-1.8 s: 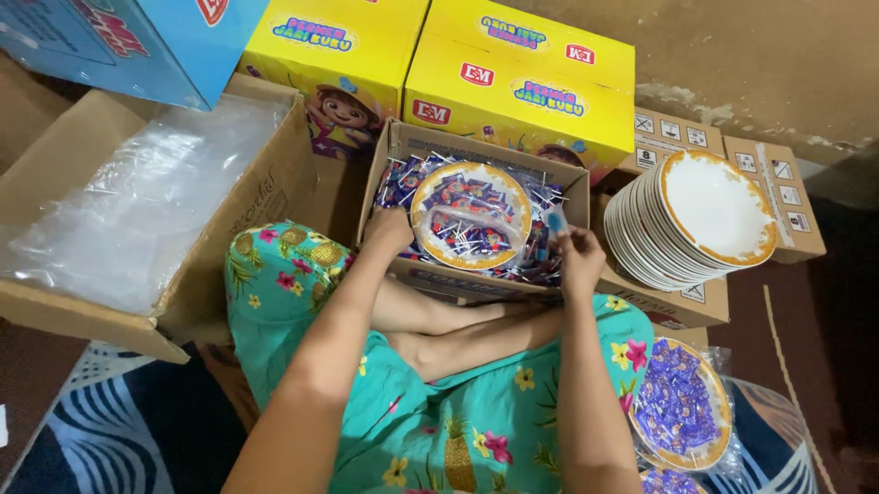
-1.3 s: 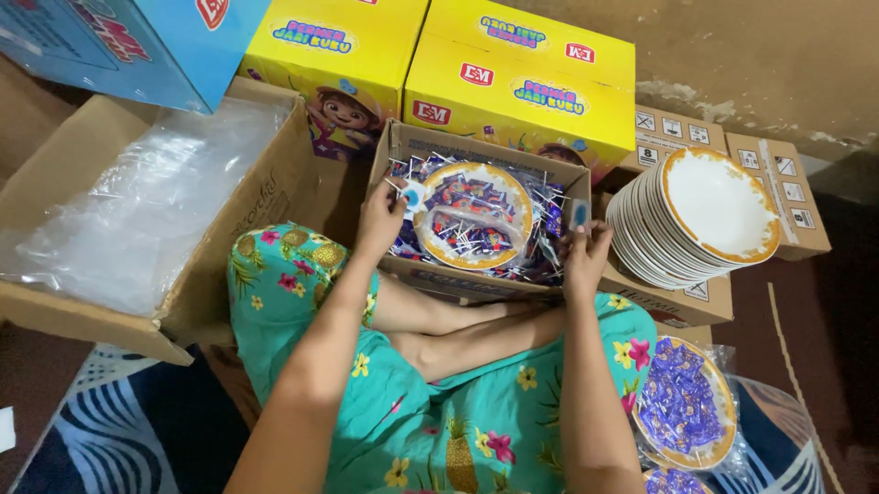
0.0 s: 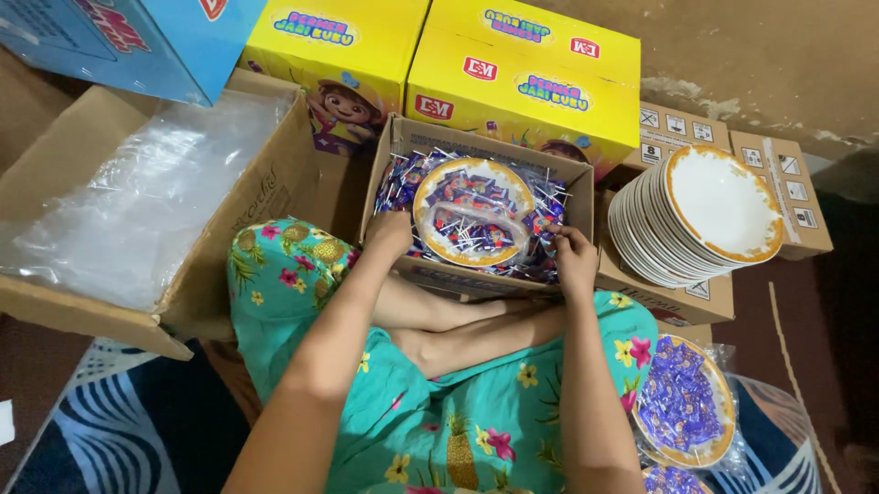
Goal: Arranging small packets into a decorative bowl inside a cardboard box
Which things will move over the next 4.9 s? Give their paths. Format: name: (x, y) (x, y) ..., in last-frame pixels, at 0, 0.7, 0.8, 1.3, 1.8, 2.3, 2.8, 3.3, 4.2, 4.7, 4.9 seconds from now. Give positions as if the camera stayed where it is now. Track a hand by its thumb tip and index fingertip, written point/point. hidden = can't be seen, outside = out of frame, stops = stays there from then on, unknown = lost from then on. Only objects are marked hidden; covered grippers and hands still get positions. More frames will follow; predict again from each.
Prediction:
purple lollipop packet: (545, 226) (547, 219) (551, 217) (551, 215) (515, 189) (523, 181) (508, 193) (499, 193) (473, 186) stops
purple lollipop packet: hidden (421, 191) (416, 185) (433, 207) (479, 190) (497, 194) (472, 180) (490, 181) (463, 171) stops
purple lollipop packet: hidden hidden hidden hidden hidden hidden hidden hidden (546, 246) (553, 224) (557, 216)
left hand: (402, 231)/(406, 230) (416, 211)/(419, 210) (409, 199)/(409, 195) (417, 203)/(421, 192) (468, 205)/(459, 186) (483, 233)/(485, 227) (467, 222)/(470, 216) (470, 225)/(472, 218) (437, 209)/(443, 213) stops
right hand: (557, 238)/(546, 228) (562, 234)/(569, 214) (560, 235)/(576, 210) (556, 235)/(566, 219) (510, 204)/(517, 207) (513, 196)/(518, 205) (494, 215)/(497, 217) (487, 218)/(492, 219) (548, 262)/(550, 245) (552, 240)/(560, 239) (558, 228)/(579, 207)

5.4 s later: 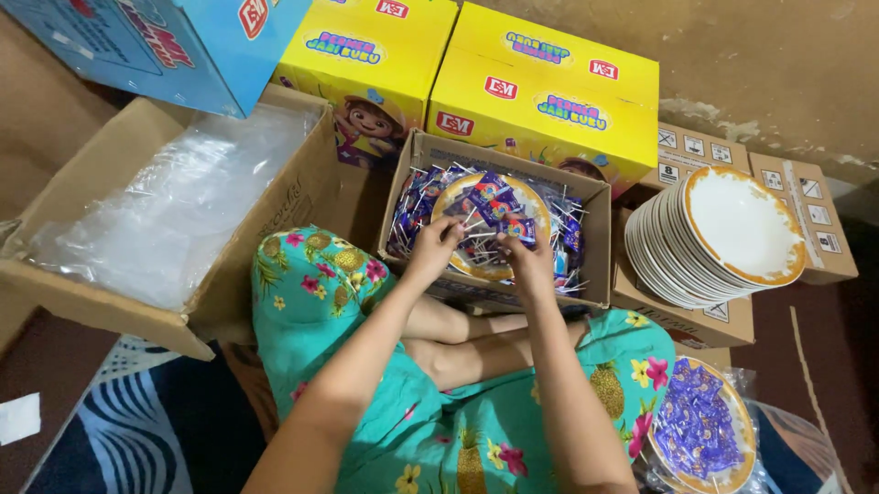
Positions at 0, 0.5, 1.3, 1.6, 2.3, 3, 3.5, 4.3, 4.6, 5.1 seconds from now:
purple lollipop packet: (500, 207) (502, 209) (492, 212) (494, 214) (493, 214) (493, 252) hidden hidden hidden hidden
purple lollipop packet: (518, 228) (513, 226) (503, 225) (504, 225) (504, 224) (498, 266) hidden hidden hidden hidden
left hand: (460, 225)/(466, 225) (467, 229)/(472, 229) (463, 230)/(467, 235) (469, 230)/(474, 234) (469, 240)/(473, 241) (463, 255)/(460, 262) (485, 242)/(481, 251) (507, 277)/(501, 261) (530, 274)/(520, 248) (508, 264)/(487, 251)
right hand: (497, 235)/(510, 217) (490, 233)/(504, 231) (502, 215)/(506, 231) (507, 214)/(512, 237) (507, 219)/(509, 230) (599, 233)/(581, 241) (588, 236)/(573, 245) (581, 241)/(570, 248) (573, 244)/(562, 250) (552, 267)/(553, 263)

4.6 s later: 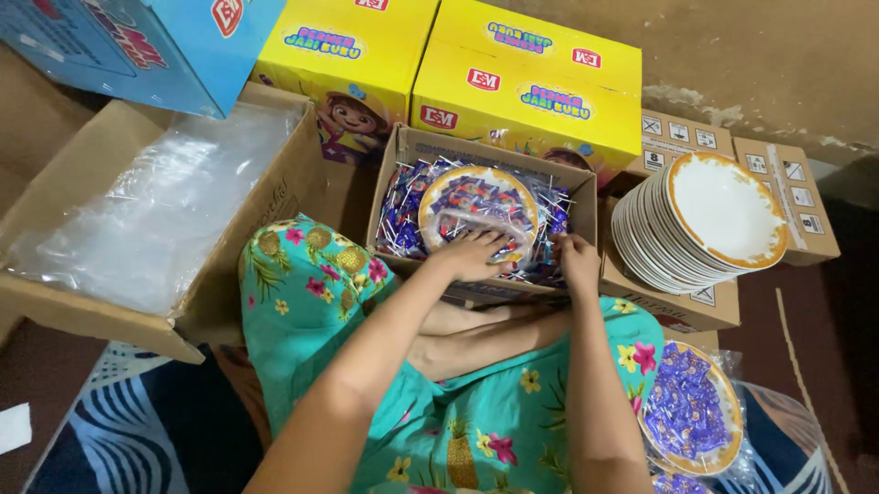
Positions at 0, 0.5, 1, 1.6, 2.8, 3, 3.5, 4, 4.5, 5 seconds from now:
purple lollipop packet: hidden hidden hidden hidden (402, 191) (404, 193) (417, 201) (408, 193) (425, 198) (454, 219)
left hand: (517, 265)/(506, 239) (495, 255)/(474, 243) (468, 235)/(466, 241) (418, 231)/(417, 217) (410, 233)/(409, 189) (407, 229)/(417, 197) (407, 209)/(418, 209) (401, 197)/(413, 194) (438, 211)/(443, 190) (443, 222)/(468, 213)
right hand: (560, 233)/(549, 239) (540, 257)/(542, 253) (538, 250)/(544, 241) (545, 247)/(546, 241) (551, 242)/(563, 233) (554, 242)/(564, 232) (554, 243)/(564, 233) (554, 242)/(564, 232) (563, 236)/(563, 221) (549, 229)/(546, 222)

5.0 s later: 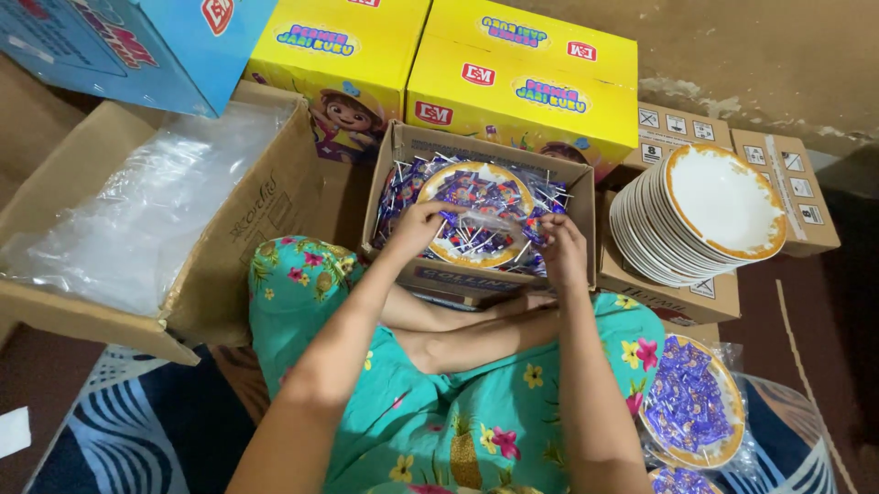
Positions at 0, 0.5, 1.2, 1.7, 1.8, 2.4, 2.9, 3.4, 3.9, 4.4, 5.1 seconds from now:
purple lollipop packet: (537, 226) (505, 218) (504, 212) (497, 210) (500, 207) (493, 204) (448, 173) (454, 178) (462, 183) (469, 190) (470, 190)
purple lollipop packet: (450, 217) (462, 206) (484, 214) (478, 201) (482, 198) (474, 195) (429, 171) (432, 174) (445, 174) (454, 180) (455, 180)
purple lollipop packet: hidden hidden hidden hidden hidden hidden (555, 217) (553, 221) (548, 222) (491, 207) (491, 207)
left hand: (440, 219)/(465, 210) (458, 224)/(452, 180) (469, 247)/(471, 240) (466, 240)/(469, 232) (465, 244)/(468, 232) (461, 236)/(462, 230) (441, 213)/(439, 208) (440, 213)/(439, 210) (446, 217)/(446, 214) (450, 225)/(450, 219) (451, 225)/(450, 219)
right hand: (547, 225)/(544, 218) (509, 225)/(514, 221) (508, 218)/(520, 221) (495, 216)/(508, 219) (497, 214)/(509, 217) (500, 212)/(507, 208) (562, 235)/(565, 229) (536, 244)/(542, 241) (557, 227)/(561, 220) (491, 208)/(494, 201) (496, 210)/(498, 205)

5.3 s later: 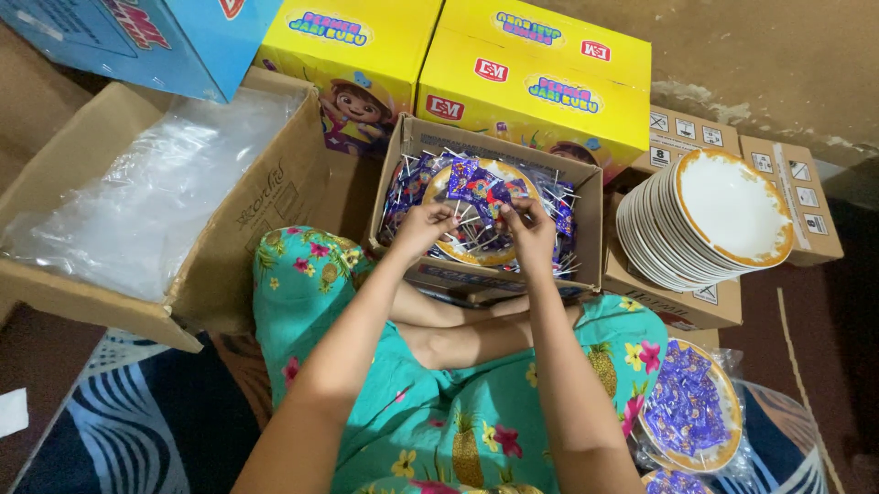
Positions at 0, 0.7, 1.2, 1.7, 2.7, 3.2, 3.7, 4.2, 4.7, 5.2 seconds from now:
purple lollipop packet: (479, 187) (483, 189) (479, 246) (494, 240) hidden hidden hidden hidden hidden hidden
purple lollipop packet: (463, 176) (468, 178) (471, 227) (480, 229) hidden hidden hidden hidden hidden hidden
purple lollipop packet: (500, 204) (499, 207) (479, 274) (494, 274) (487, 239) (490, 244) (489, 244) (486, 246) stops
left hand: (458, 221)/(458, 215) (458, 222)/(457, 218) (442, 249)/(445, 248) (466, 251)/(466, 251) (443, 239)/(447, 243) (452, 245)/(446, 248) (460, 234)/(457, 237) (459, 246)/(458, 246) (460, 231)/(464, 227) (463, 250)/(460, 252)
right hand: (504, 207)/(507, 203) (498, 213)/(503, 207) (570, 219)/(572, 215) (562, 221)/(564, 215) (557, 227)/(556, 221) (550, 229)/(550, 223) (542, 231)/(542, 225) (541, 233)/(540, 228) (542, 234)/(539, 229) (572, 229)/(569, 222)

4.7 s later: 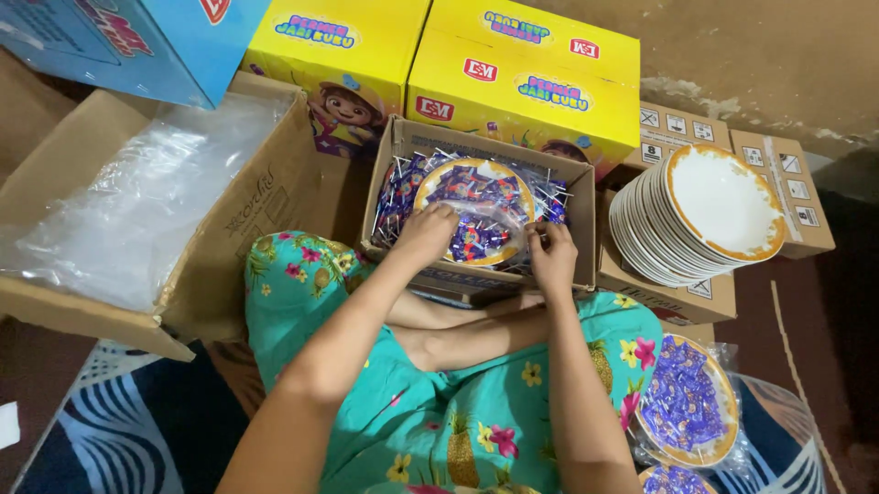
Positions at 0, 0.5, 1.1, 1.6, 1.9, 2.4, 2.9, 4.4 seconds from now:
left hand: (451, 231)/(455, 226) (455, 250)/(452, 252) (459, 246)/(459, 246) (422, 224)/(432, 211) (451, 249)/(459, 233) (449, 257)/(464, 237) (450, 233)/(461, 228) (450, 243)/(455, 223)
right hand: (533, 232)/(530, 227) (563, 226)/(559, 219) (538, 240)/(540, 237) (529, 217)/(522, 222) (496, 237)/(492, 230) (536, 255)/(545, 231) (527, 254)/(529, 247) (488, 252)/(483, 240)

